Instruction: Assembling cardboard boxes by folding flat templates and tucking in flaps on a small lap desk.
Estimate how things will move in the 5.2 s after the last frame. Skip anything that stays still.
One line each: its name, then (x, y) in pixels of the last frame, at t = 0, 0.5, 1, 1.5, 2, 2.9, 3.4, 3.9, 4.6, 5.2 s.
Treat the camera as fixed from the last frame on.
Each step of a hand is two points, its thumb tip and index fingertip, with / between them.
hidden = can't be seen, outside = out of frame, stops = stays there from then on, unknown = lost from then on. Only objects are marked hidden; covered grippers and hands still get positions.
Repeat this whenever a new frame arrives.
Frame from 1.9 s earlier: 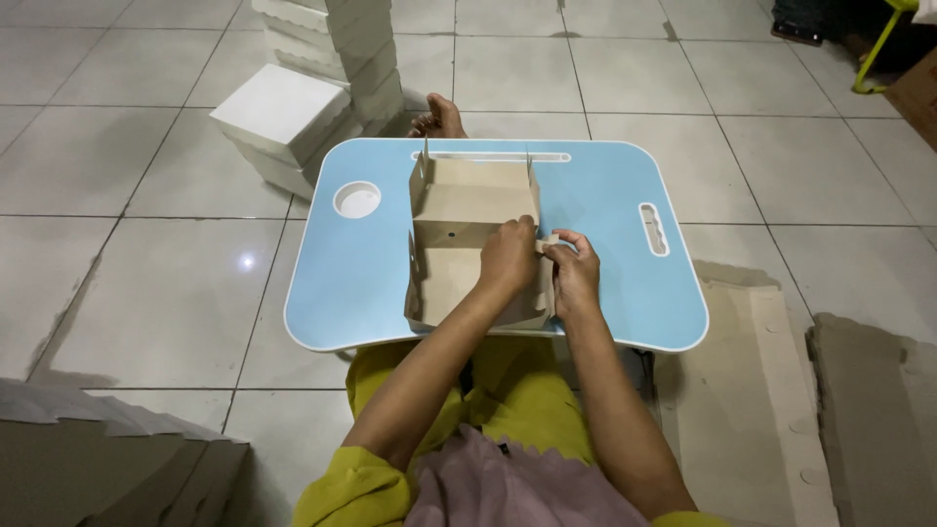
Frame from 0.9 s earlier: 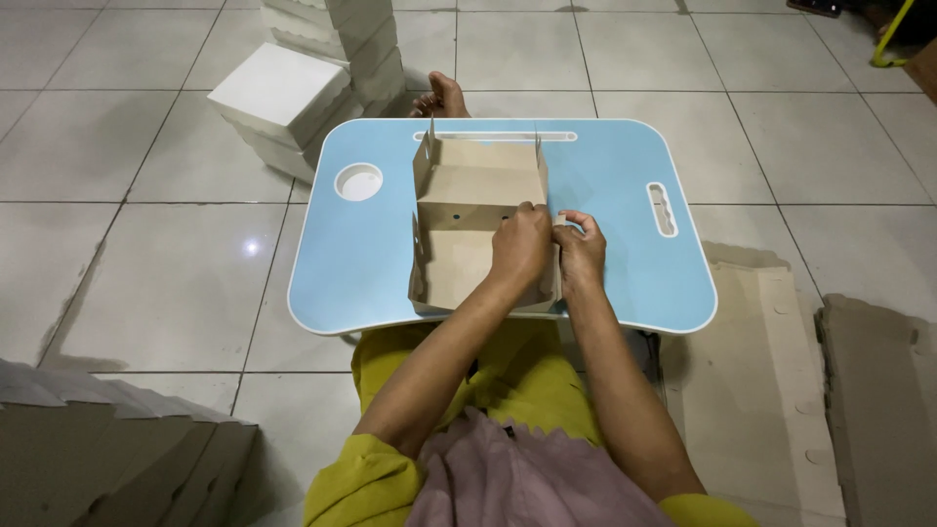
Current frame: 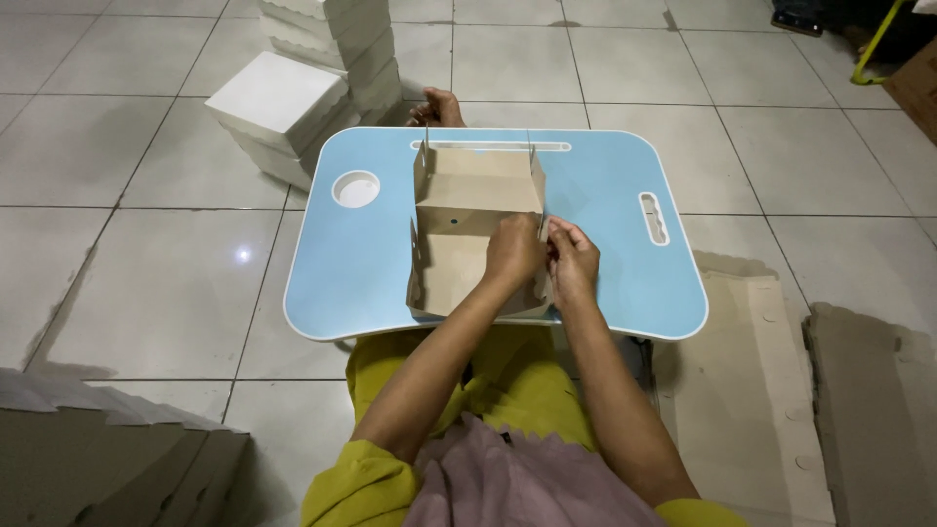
white and brown cardboard box: (477, 231) (484, 232) (480, 233) (504, 234) (511, 241) (512, 242) (506, 246) (507, 247) (489, 233) (478, 251)
left hand: (538, 248)/(538, 236) (475, 221)/(476, 203) (422, 239)/(415, 254) (438, 257)/(444, 265) (453, 261)/(451, 272) (452, 259)/(453, 272) (448, 250)/(442, 265) (416, 203)/(421, 220) (430, 206)/(430, 203) (438, 231)/(429, 210)
right hand: (550, 230)/(549, 218) (548, 229)/(552, 213) (432, 235)/(434, 233) (469, 259)/(460, 242) (477, 267)/(469, 246) (468, 266)/(461, 243) (453, 282)/(447, 269) (578, 175)/(574, 179) (541, 195)/(567, 162) (503, 220)/(576, 160)

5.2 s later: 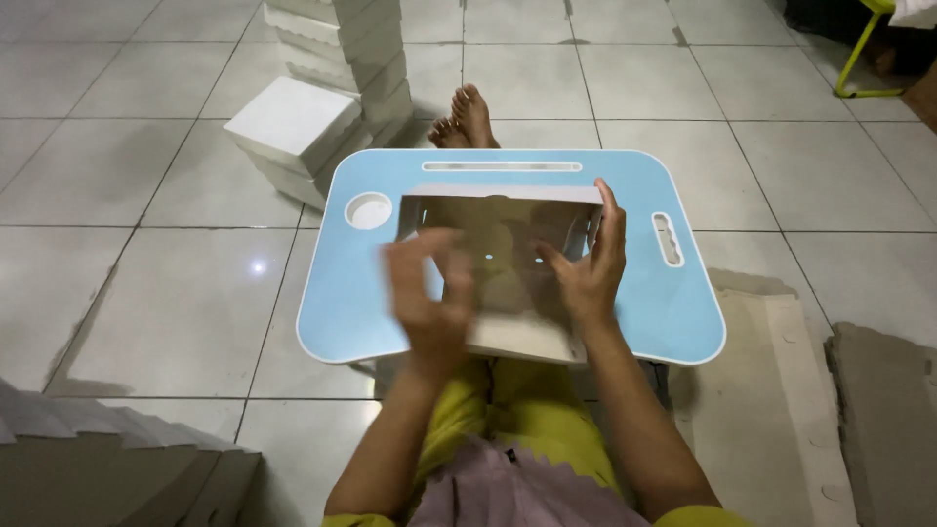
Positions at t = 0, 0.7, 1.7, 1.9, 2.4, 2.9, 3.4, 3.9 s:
white and brown cardboard box: (502, 271) (479, 266) (465, 263) (465, 265) (462, 261) (473, 269) (521, 266) (558, 278)
left hand: (464, 252)/(456, 232) (524, 238)/(537, 228) (521, 244)/(517, 224) (523, 244)/(523, 249) (527, 252)/(532, 243) (539, 278)/(549, 249) (472, 260)/(433, 236) (498, 288)/(488, 261)
right hand: (527, 240)/(601, 180) (541, 269)/(566, 255) (551, 233)/(552, 244) (544, 237)/(546, 245) (551, 247)/(561, 244) (553, 252)/(577, 237) (599, 216)/(620, 193) (500, 288)/(514, 260)

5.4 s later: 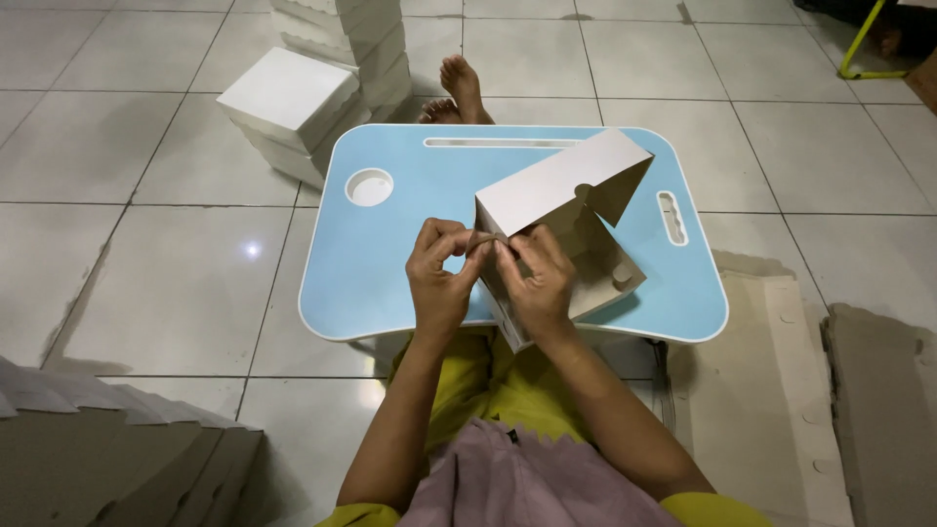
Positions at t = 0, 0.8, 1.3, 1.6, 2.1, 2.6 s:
white and brown cardboard box: (559, 242) (557, 240) (548, 233) (544, 236) (526, 233) (526, 268)
left hand: (491, 242)/(488, 234) (476, 235)/(473, 227) (487, 235)/(446, 176) (467, 236)/(461, 205) (442, 219)/(453, 197) (441, 256)/(464, 221)
right hand: (499, 243)/(501, 244) (485, 237)/(487, 216) (585, 265)/(579, 251) (613, 258)/(624, 206) (597, 228)/(592, 221) (591, 256)/(576, 214)

